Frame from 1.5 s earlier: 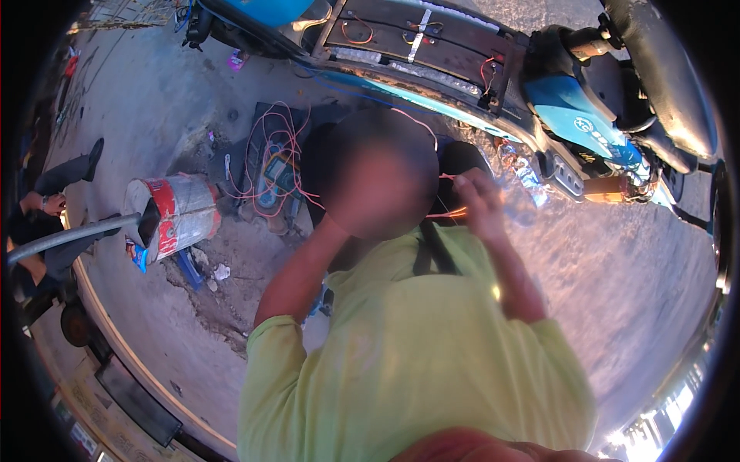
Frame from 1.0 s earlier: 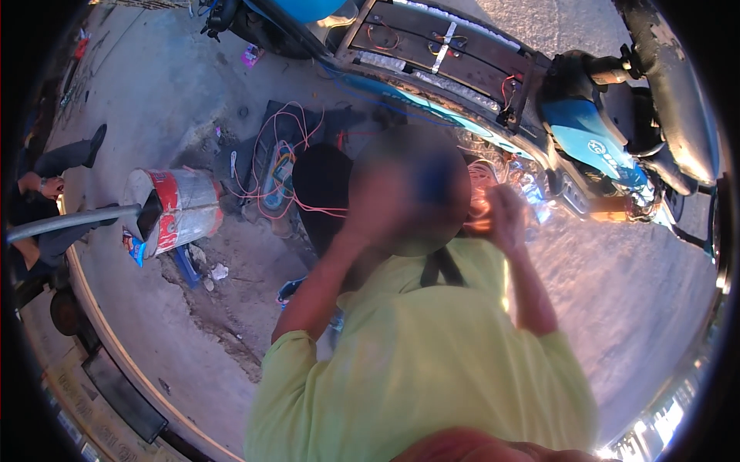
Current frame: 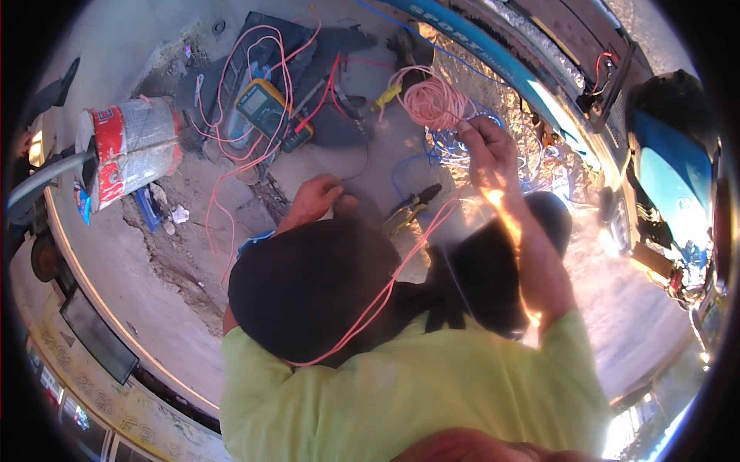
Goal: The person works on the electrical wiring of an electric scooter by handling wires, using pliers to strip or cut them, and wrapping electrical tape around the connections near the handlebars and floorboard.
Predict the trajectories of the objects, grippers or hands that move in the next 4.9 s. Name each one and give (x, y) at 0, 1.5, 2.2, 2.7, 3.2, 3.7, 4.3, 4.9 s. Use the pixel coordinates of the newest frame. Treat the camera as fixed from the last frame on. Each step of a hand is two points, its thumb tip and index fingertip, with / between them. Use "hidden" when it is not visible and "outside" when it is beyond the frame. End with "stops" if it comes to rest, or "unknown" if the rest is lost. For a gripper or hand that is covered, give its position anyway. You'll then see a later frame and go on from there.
long doubled pink wire: (347, 337) (426, 315) (423, 311) (425, 305) (425, 304) (417, 310) (416, 316) (427, 315)
coil of pink wire: (434, 104) (447, 124) (421, 130) stops
yellow-handled pliers: (413, 207) (425, 177) (434, 177) (439, 160) (430, 176) (423, 164) (419, 204) (415, 220)
left hand: (340, 190)/(339, 186) (404, 220)/(414, 212) (415, 226)/(435, 217) (421, 211)/(437, 200) (423, 201)/(435, 188) (418, 193)/(420, 193) (400, 226)/(406, 203) (449, 179)/(454, 175)
right hand: (463, 126)/(460, 134) (476, 137)/(469, 144) (455, 166)/(453, 172) (457, 158)/(459, 166) (450, 161)/(448, 167) (443, 168)/(441, 168) (479, 150)/(480, 169) (465, 183)/(458, 187)

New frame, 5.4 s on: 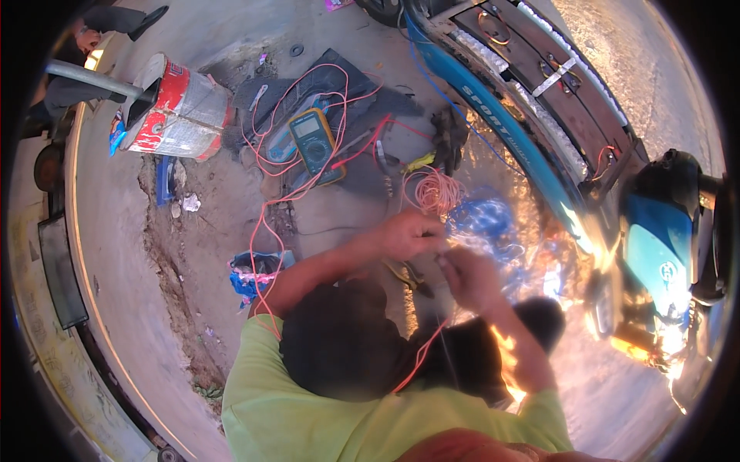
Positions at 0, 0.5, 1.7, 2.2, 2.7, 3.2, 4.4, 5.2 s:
long doubled pink wire: (414, 365) (308, 389) (355, 336) (436, 232) (296, 275) (315, 131) (440, 203) (419, 72)
left hand: (444, 245)/(443, 246) (337, 224)/(344, 214) unknown
right hand: (446, 261)/(448, 259) (535, 216)/(520, 226) (545, 324)/(539, 327) (538, 325)/(531, 334) (523, 362)/(518, 368) (519, 380)/(515, 384) (490, 134)/(487, 137) (567, 248)/(556, 263)

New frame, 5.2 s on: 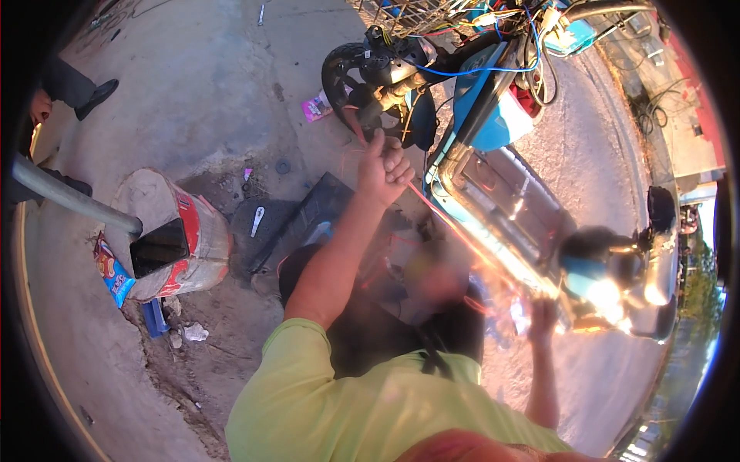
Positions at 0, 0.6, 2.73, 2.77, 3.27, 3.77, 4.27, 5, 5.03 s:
long doubled pink wire: (457, 231) (483, 258) (463, 257) (461, 259) (458, 264) (465, 262) (461, 265) stops
left hand: (379, 132)/(397, 145) (407, 143)/(429, 161) (470, 214)/(472, 206) (468, 213)/(469, 205) (466, 217)/(463, 212) (467, 219)/(467, 225) (461, 214)/(465, 222) (460, 215)/(456, 217) (458, 215)/(455, 217)
right hand: (538, 302)/(532, 310) (568, 338)/(566, 344) (479, 220)/(473, 217) (476, 219)/(470, 215) (474, 225)/(464, 225) (472, 231)/(464, 234) (468, 227)/(460, 234) stops

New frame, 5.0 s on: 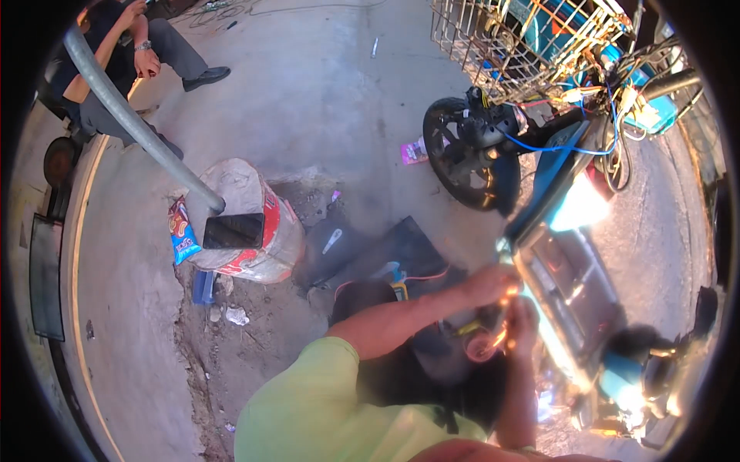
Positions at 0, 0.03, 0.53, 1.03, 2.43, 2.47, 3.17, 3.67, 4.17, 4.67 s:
long doubled pink wire: (503, 329) (503, 329) (502, 338) (504, 335) (493, 330) (489, 328) (534, 264) (543, 270) (534, 259) hidden
left hand: (518, 285)/(515, 286) (517, 284)/(514, 286) (512, 275)/(509, 281) (469, 207)/(470, 219) (518, 275)/(517, 278) (517, 273)/(517, 274) (507, 256)/(509, 254) (511, 264)/(511, 269) (457, 247)/(463, 246) (303, 417)/(304, 414)
right hand: (520, 299)/(511, 304) (519, 299)/(510, 303) (500, 317)/(497, 311) (515, 399)/(518, 393) (512, 311)/(515, 293) (514, 303)/(512, 284) (546, 262)/(548, 258) (541, 265)/(540, 263) (534, 261)/(531, 255) (549, 264)/(551, 247)

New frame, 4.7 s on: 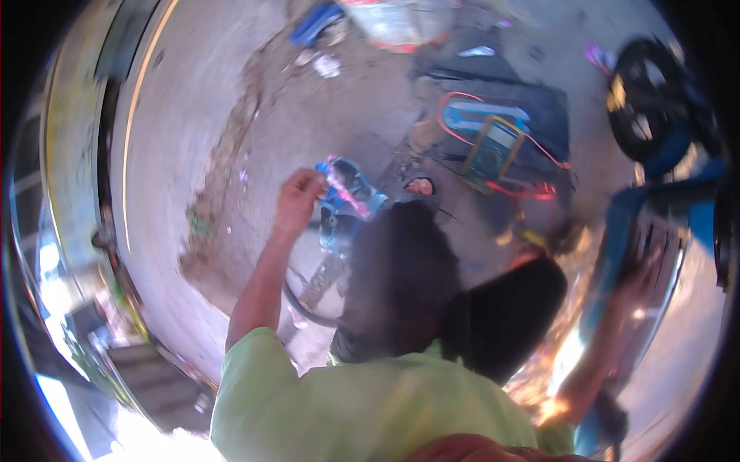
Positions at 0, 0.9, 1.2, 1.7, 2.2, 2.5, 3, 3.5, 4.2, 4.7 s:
long doubled pink wire: hidden hidden hidden (648, 255) (647, 253) (645, 252) (643, 266) (513, 343) hidden hidden
crumpled blue and pink bag: (349, 191) (343, 187) (328, 170) (322, 179) (322, 179) (322, 179) hidden hidden hidden hidden
left hand: (320, 179)/(323, 177) (386, 241)/(385, 226) (323, 223)/(317, 211) (363, 220)/(361, 211) (368, 146)/(370, 140) (425, 108)/(426, 105) (532, 84)/(531, 82) (508, 90)/(509, 82) (512, 87)/(513, 77) (511, 79)/(509, 71)
right hand: (645, 259)/(656, 249) (652, 248)/(660, 234) (652, 252)/(659, 236) (647, 251)/(646, 240) (649, 252)/(647, 246) (644, 255)/(641, 246) (641, 262)/(633, 257) (502, 349)/(505, 347) (326, 426)/(322, 421) (343, 339)/(339, 332)

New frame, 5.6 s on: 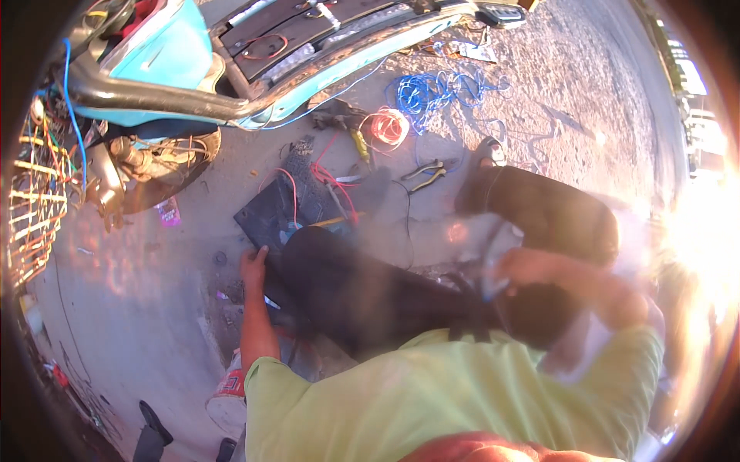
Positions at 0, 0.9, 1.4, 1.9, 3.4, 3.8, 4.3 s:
long doubled pink wire: hidden (584, 147) (472, 75) (397, 197) (425, 88) (450, 56) (257, 226)
thin steel wire: hidden (586, 129) (428, 123) (312, 69) (148, 170) (162, 123) (178, 229)
left hand: (265, 248)/(259, 252) (269, 244)/(258, 250) (238, 250)/(238, 249) (423, 280)/(424, 243) (111, 408)/(102, 402) (112, 373)/(101, 366) (199, 257)/(181, 240)
right hand: (498, 282)/(495, 282) (649, 50)/(637, 18) unknown

